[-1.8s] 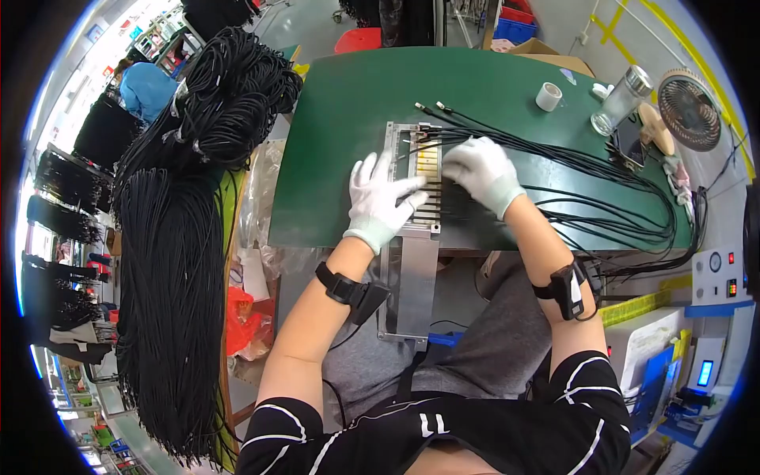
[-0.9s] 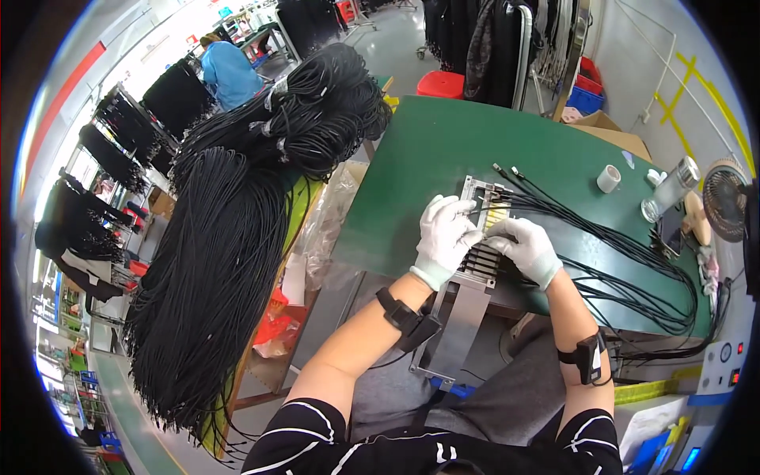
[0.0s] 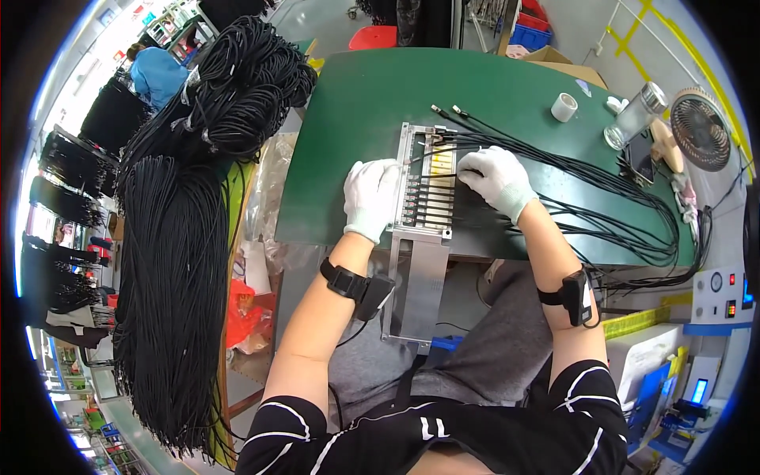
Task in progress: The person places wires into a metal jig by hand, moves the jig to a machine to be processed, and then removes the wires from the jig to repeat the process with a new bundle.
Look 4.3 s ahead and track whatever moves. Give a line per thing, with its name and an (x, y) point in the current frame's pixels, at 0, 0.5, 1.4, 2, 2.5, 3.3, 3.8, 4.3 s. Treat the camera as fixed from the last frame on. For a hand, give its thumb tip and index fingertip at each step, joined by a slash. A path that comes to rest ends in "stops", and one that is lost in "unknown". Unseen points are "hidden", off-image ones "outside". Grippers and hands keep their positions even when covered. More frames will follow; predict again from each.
left hand: (396, 169)/(395, 170) (432, 193)/(430, 179) (427, 178)/(422, 173) (431, 175)/(423, 171) (397, 158)/(393, 152) (436, 185)/(434, 171) (431, 172)/(428, 164) (429, 164)/(423, 157)
right hand: (462, 175)/(464, 171) (454, 174)/(455, 164) (436, 183)/(435, 170) (442, 186)/(443, 174) (460, 170)/(463, 166) (462, 155)/(467, 149) (481, 147)/(484, 142) (469, 163)/(467, 155)

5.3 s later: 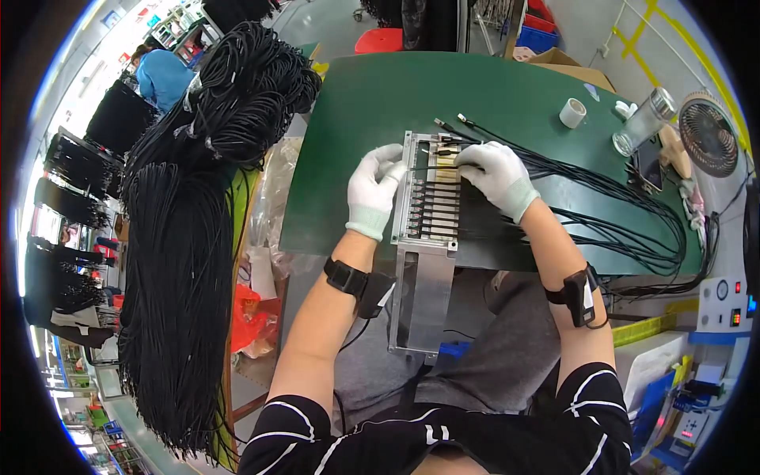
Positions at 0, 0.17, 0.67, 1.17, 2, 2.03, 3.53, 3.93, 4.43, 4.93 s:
hinged metal jig: (430, 196) (430, 196) (430, 196) (430, 196) (430, 196) (430, 196) (438, 215) stops
left hand: (404, 166)/(399, 151) (403, 168)/(399, 155) (404, 168)/(402, 161) (432, 184)/(428, 169) (401, 160)/(395, 161) (401, 160)/(395, 161) (432, 178)/(422, 180) (420, 172)/(411, 177) (415, 168)/(412, 165) (417, 169)/(416, 166)
right hand: (459, 174)/(458, 163) (458, 179)/(458, 171) (461, 172)/(464, 166) (471, 154)/(475, 149) (458, 166)/(462, 164) (459, 165)/(463, 163) (478, 175)/(480, 167) (464, 190)/(466, 182) (473, 186)/(474, 181) (471, 186)/(472, 180)

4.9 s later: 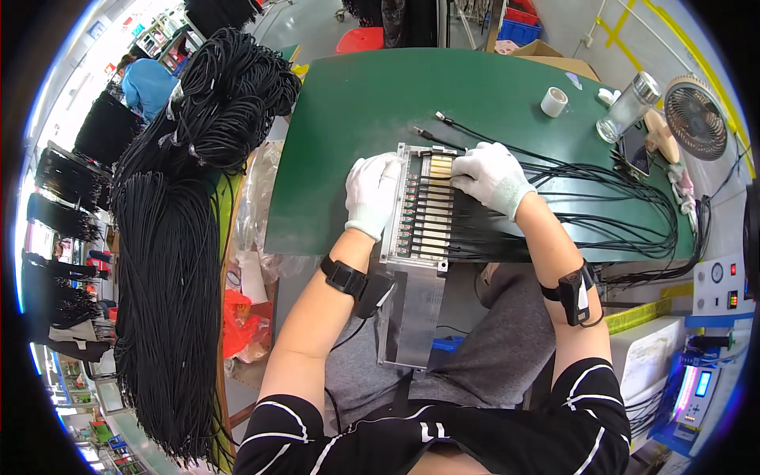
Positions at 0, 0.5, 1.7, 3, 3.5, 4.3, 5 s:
left hand: (400, 166)/(399, 163) (429, 186)/(426, 172) (391, 158)/(389, 159) (394, 159)/(389, 160) (389, 157)/(387, 154) (436, 183)/(429, 159) (402, 158)/(401, 154)
right hand: (456, 181)/(456, 174) (464, 156)/(471, 150) (454, 168)/(458, 165) (449, 167)/(451, 159) (451, 164)/(454, 160) (469, 137)/(475, 133) (426, 171)/(428, 164)

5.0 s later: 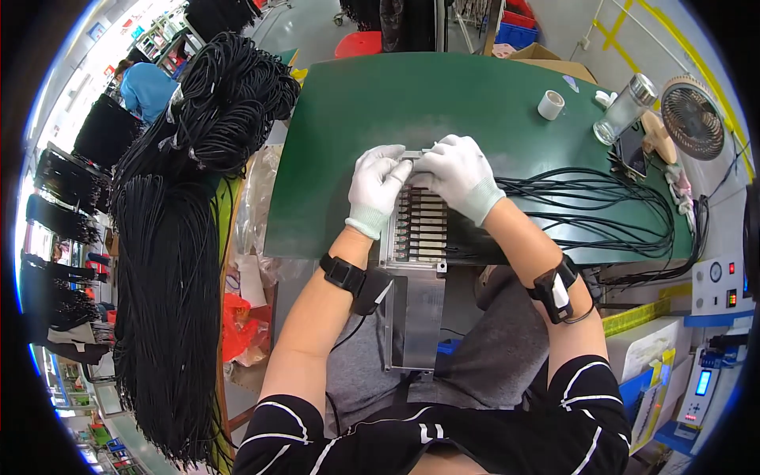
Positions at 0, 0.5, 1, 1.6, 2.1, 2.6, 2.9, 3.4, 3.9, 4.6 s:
hinged metal jig: (416, 215) (416, 215) (416, 215) (416, 215) (416, 215) (417, 214) (424, 198) stops
hinged metal jig: hidden hidden hidden hidden hidden hidden hidden hidden (636, 416) (620, 327)
bundle of black cables: hidden hidden hidden hidden hidden hidden hidden hidden (569, 429) (582, 398)
left hand: (401, 162)/(400, 158) (393, 155)/(399, 154) (387, 156)/(384, 154) (396, 163)/(397, 155) (418, 176)/(417, 157) (378, 186)/(379, 165) (376, 203)/(376, 181) (359, 202)/(368, 185) (433, 292)/(459, 273) (518, 343)/(536, 296)
right hand: (425, 175)/(427, 168) (445, 170)/(444, 164) (451, 159)/(453, 155) (450, 162)/(444, 158) (463, 192)/(439, 177) (435, 321)/(407, 316) (445, 197)/(446, 170) (618, 279)/(622, 263) (638, 443)/(638, 449) (678, 345)/(672, 327)

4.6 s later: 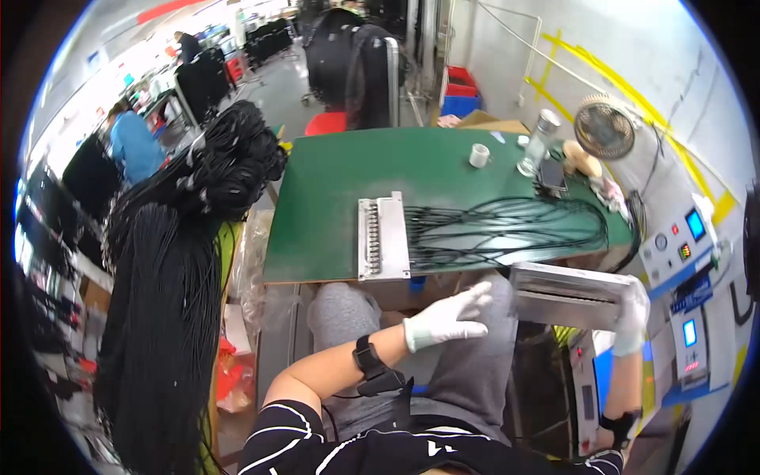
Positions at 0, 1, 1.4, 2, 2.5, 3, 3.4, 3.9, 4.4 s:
hinged metal jig: (384, 237) (409, 217) (635, 200) (662, 368) (631, 382) (632, 370) (649, 362) stops
hinged metal jig: (570, 297) (426, 268) (417, 244) (404, 222) (405, 227) (389, 220) (401, 224) (406, 223) (423, 239)
bundle of black cables: (505, 230) (500, 228) (602, 250) (609, 390) (586, 410) (585, 396) (608, 388) stops
bundle of black cables: (558, 362) (452, 315) (459, 308) (483, 309) (482, 308) (475, 309) (484, 314) (488, 313) (473, 300)
left hand: (480, 321)/(485, 286) (407, 291)/(412, 277) (384, 260)/(396, 233) (371, 223)/(380, 218) (365, 225)/(376, 225) (354, 220)/(364, 218) (359, 220)/(368, 220) (369, 216)/(374, 210) (395, 264)/(373, 238)
right hand: (628, 286)/(618, 279) (404, 200)/(411, 191) (696, 221)/(694, 207) (677, 390)/(669, 389) (646, 396)/(646, 401) (642, 393)/(641, 407) (595, 455)/(612, 442) (624, 428)/(634, 421) (497, 243)/(493, 249)

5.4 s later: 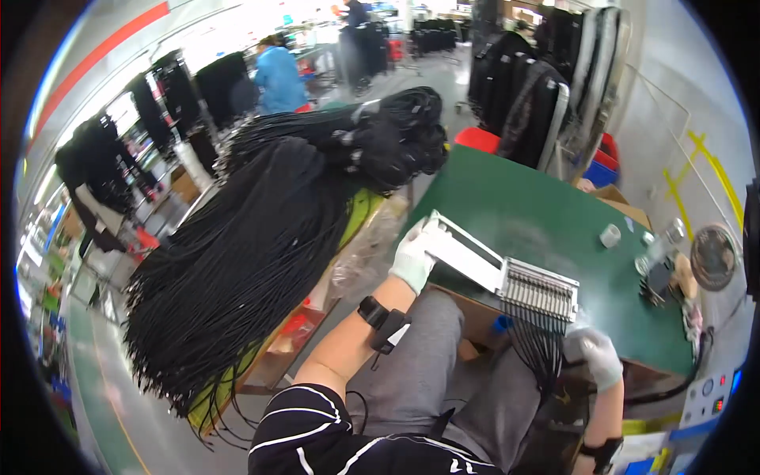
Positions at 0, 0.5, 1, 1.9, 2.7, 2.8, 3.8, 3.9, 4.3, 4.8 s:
hinged metal jig: (528, 287) (521, 284) (518, 283) (518, 283) (518, 283) (518, 283) (497, 276) stops
bundle of black cables: (538, 350) (522, 335) (538, 334) (510, 314) (523, 210) (523, 209) (524, 203) stops
left hand: (443, 240)/(436, 219) (485, 293)/(491, 249) (483, 295)/(491, 254) (462, 198)/(483, 219) (413, 172)/(429, 181) (418, 169)/(433, 179) (291, 179)/(279, 175) (274, 163)/(261, 162) (266, 139)/(268, 148) (273, 147)/(270, 169)
right hand: (580, 343)/(569, 337) (525, 344)/(514, 325) (544, 311)/(532, 316) (527, 369)/(528, 352) (585, 218)/(582, 206) (585, 222)/(582, 208) (532, 282)/(535, 254) stops

